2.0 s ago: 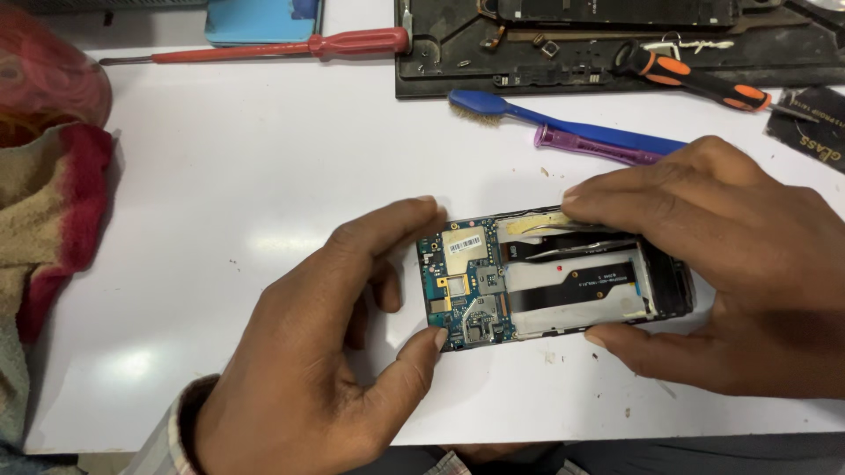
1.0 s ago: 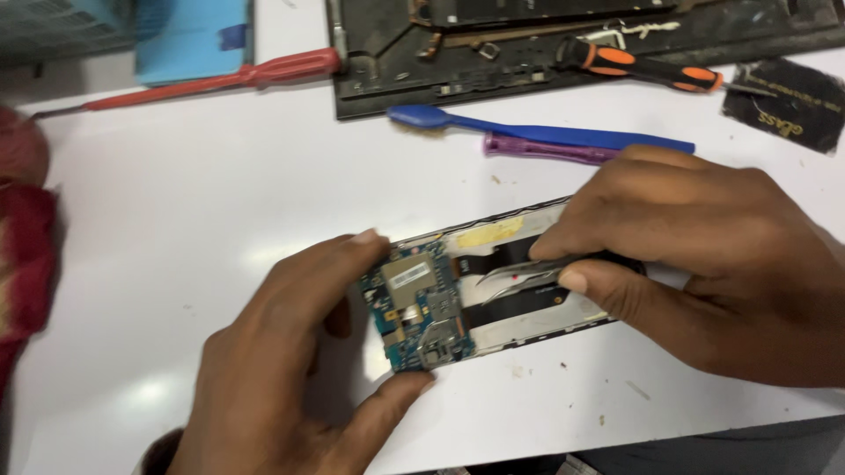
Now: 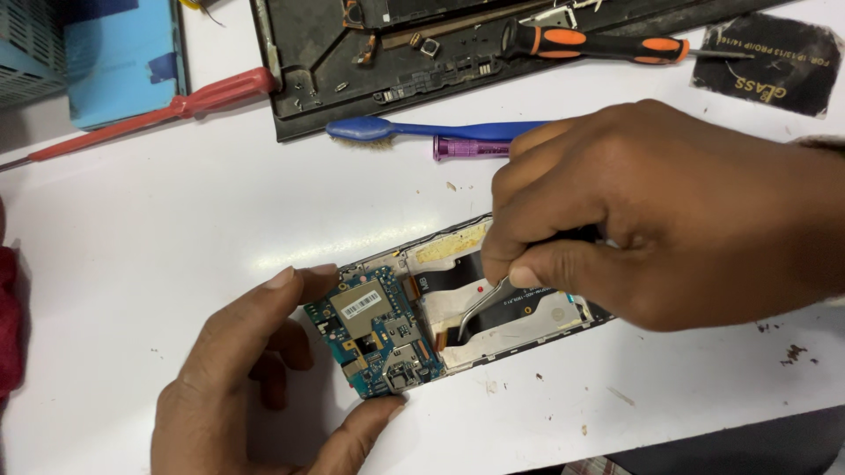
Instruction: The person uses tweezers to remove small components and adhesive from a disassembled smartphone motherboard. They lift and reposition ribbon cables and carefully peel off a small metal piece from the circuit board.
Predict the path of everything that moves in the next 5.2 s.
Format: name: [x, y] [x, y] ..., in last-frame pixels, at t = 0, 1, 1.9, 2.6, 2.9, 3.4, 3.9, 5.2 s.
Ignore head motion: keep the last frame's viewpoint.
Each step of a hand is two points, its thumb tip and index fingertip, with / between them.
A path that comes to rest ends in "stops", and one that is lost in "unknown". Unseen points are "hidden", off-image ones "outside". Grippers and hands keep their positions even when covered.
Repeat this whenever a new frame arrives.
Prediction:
opened smartphone with exposed blue motherboard: [452, 298] [585, 291] [453, 243] [449, 226] [457, 221] [457, 209] [470, 177] [478, 167]
curved metal tweezers: [522, 273] [636, 182] [483, 191] [471, 168] [467, 203] [479, 193] [526, 162] [539, 170]
left hand: [393, 406]/[295, 268] [491, 393]/[385, 253] [394, 314]/[319, 210] [404, 293]/[356, 198] [405, 281]/[364, 202] [377, 211]/[363, 178] [391, 192]/[421, 185] [405, 211]/[435, 158]
right hand: [525, 278]/[506, 284] [683, 191]/[644, 178] [483, 195]/[469, 199] [467, 240]/[478, 172] [485, 263]/[466, 196] [484, 251]/[476, 188] [500, 229]/[513, 157] [502, 220]/[526, 155]

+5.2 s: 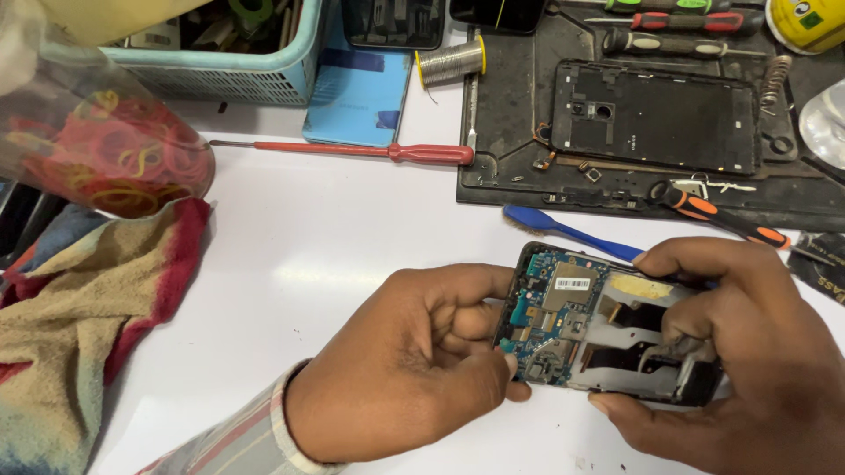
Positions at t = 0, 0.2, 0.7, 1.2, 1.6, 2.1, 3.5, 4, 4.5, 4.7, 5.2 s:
opened smartphone with exposed blue motherboard: [610, 326] [611, 327] [615, 328] [613, 333] [614, 332] [610, 332] [587, 370] [563, 378] [560, 377] [569, 362] [568, 349]
curved metal tweezers: [687, 352] [689, 353] [691, 355] [688, 363] [684, 363] [680, 365] [638, 440] [614, 452] [609, 451] [615, 435] [609, 432]
left hand: [505, 369]/[561, 300] [503, 370]/[556, 306] [512, 360]/[564, 311] [507, 362]/[554, 317] [509, 354]/[552, 316] [509, 356]/[562, 302] [522, 381]/[532, 322] [524, 365]/[522, 347] [521, 362]/[516, 349] [507, 357]/[499, 284] [509, 338]/[482, 281]
right hand: [606, 396]/[673, 326] [607, 394]/[677, 324] [605, 392]/[679, 325] [602, 396]/[675, 326] [601, 391]/[676, 331] [601, 397]/[669, 331] [569, 436]/[637, 397] [555, 457]/[615, 398] [546, 457]/[608, 398] [551, 456]/[614, 387] [567, 465]/[625, 394]

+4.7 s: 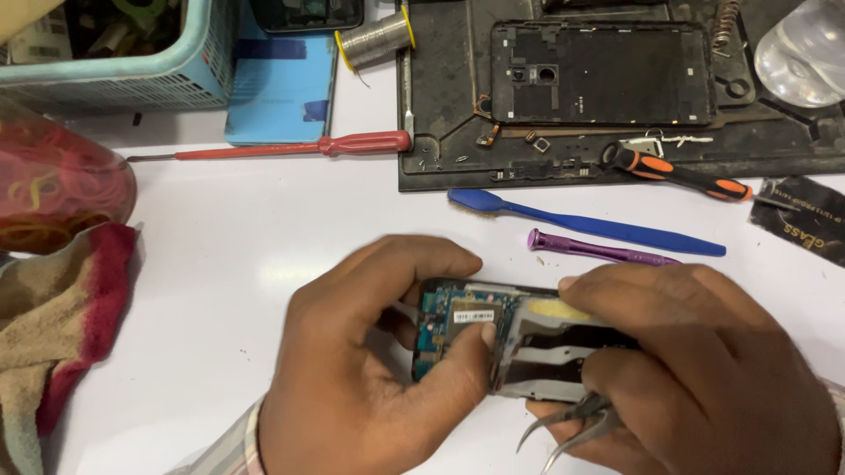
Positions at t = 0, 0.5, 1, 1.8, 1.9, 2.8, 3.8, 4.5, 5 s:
opened smartphone with exposed blue motherboard: [544, 343] [544, 330] [541, 339] [547, 327] [548, 329] [566, 342] stops
curved metal tweezers: [597, 410] [593, 407] [588, 419] [606, 387] [624, 379] [644, 297] [655, 299] [635, 311] [651, 308]
left hand: [479, 347]/[467, 272] [480, 327]/[448, 271] [485, 323]/[420, 295] [510, 341]/[451, 257] [500, 334]/[449, 252] [499, 361]/[482, 302] [508, 366]/[484, 317] stops
right hand: [537, 436]/[593, 363] [555, 442]/[606, 368] [543, 437]/[602, 383] [527, 418]/[596, 347] [555, 425]/[614, 330] [657, 316]/[639, 273] [672, 316]/[655, 274] [635, 330]/[622, 290] [650, 311]/[645, 287]

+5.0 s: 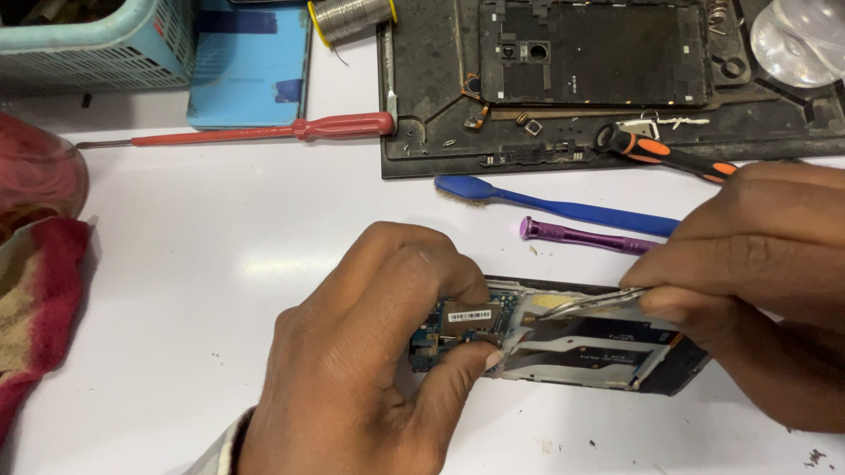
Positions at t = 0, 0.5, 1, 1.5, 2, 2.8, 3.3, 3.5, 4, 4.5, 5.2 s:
opened smartphone with exposed blue motherboard: [557, 332] [564, 329] [551, 336] [555, 344] [567, 322] [579, 305] [589, 301] [594, 284] [599, 282] [593, 290] [578, 316]
curved metal tweezers: [636, 294] [709, 276] [690, 289] [729, 250] [740, 209] [746, 171] [759, 168] [768, 158] [769, 160] hidden hidden
left hand: [498, 361]/[471, 311] [495, 349]/[473, 290] [484, 325]/[464, 253] [485, 319]/[479, 337] [467, 303]/[488, 314] [450, 282]/[497, 295] [459, 294]/[501, 308] [468, 310]/[515, 277] [461, 325]/[513, 282] [466, 294]/[502, 263] [471, 292]/[478, 340]
right hand: [635, 298]/[630, 274] [634, 268]/[661, 248] [608, 306]/[670, 281] [603, 303]/[690, 294] [612, 279]/[695, 274] [631, 264]/[704, 248] [635, 251]/[712, 240] [642, 239]/[717, 230] [645, 235]/[715, 225] [645, 247]/[725, 238] [640, 272]/[723, 273]

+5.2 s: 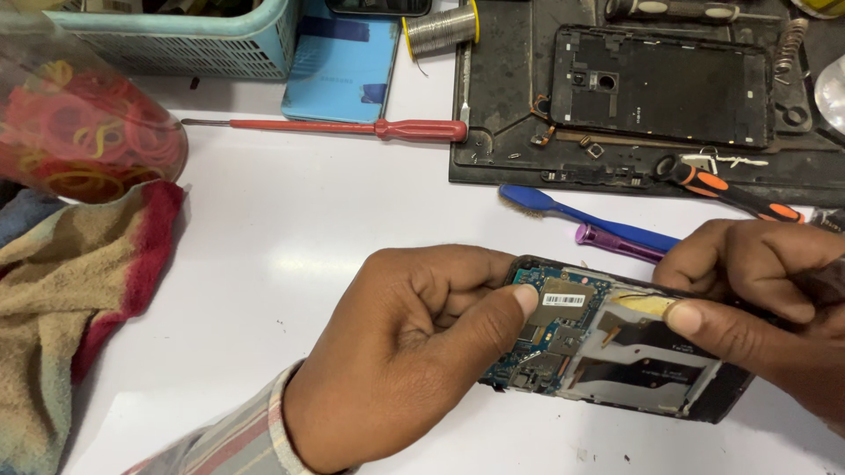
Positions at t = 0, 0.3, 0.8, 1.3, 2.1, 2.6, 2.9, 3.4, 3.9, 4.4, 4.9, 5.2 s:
opened smartphone with exposed blue motherboard: [621, 339] [617, 347] [617, 355] [611, 350] [621, 352] [607, 351] [611, 352] [608, 367] [592, 377] [590, 378] [589, 389] [589, 389]
curved metal tweezers: hidden hidden hidden hidden hidden hidden [837, 323] [812, 278] [842, 226] [705, 211] [684, 230] [795, 237]
left hand: [525, 300]/[524, 348] [543, 308]/[565, 294] [533, 323]/[560, 321] [536, 355]/[558, 319] [554, 356]/[569, 330] [538, 349]/[557, 298] [524, 325]/[549, 288] [516, 313]/[530, 281] [512, 343]/[519, 313] [510, 330]/[507, 295] [526, 319]/[517, 333] [522, 320]/[500, 336]
right hand: [683, 305]/[772, 316] [677, 316]/[769, 338] [677, 327]/[764, 357] [673, 325]/[776, 366] [680, 344]/[744, 371] [675, 334]/[783, 383] [669, 327]/[767, 345] [664, 325]/[742, 325] [761, 239]/[753, 270] [717, 257]/[705, 258] [686, 232]/[674, 158] [768, 238]/[737, 185]

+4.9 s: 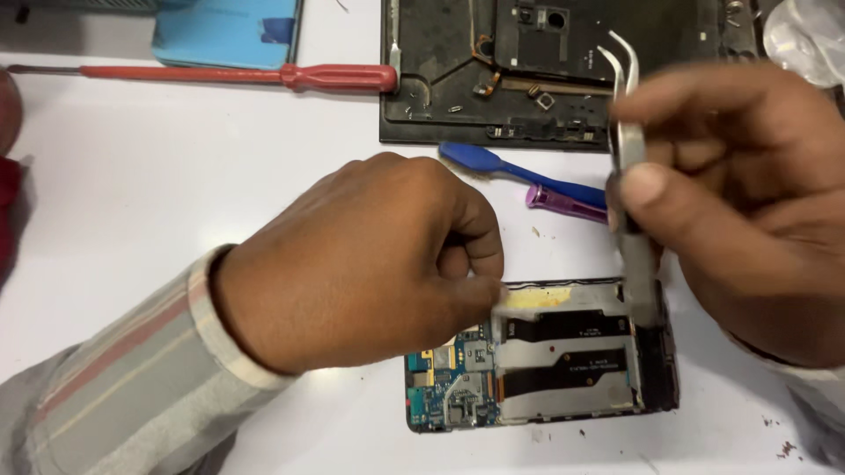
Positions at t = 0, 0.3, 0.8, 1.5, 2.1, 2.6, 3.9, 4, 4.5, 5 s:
curved metal tweezers: [632, 178] [738, 180] [660, 235] [611, 273] [585, 272] [572, 284] [549, 293] [549, 295] [530, 300] [527, 299]
left hand: [472, 285]/[463, 301] [468, 287]/[445, 306] [469, 296]/[463, 309] [451, 302]/[431, 285] [458, 289]/[435, 284] [460, 290]/[441, 281] [464, 298]/[430, 289] [463, 299]/[429, 290] [462, 301]/[431, 290] [476, 298]/[437, 283]
right hand: [635, 179]/[623, 98] [713, 182]/[683, 128] [624, 261]/[586, 245] [578, 275]/[556, 244] [544, 296]/[532, 263] [532, 308]/[519, 271] [535, 312]/[514, 285] [535, 312]/[512, 287] [521, 315]/[505, 296] [516, 315]/[502, 298]

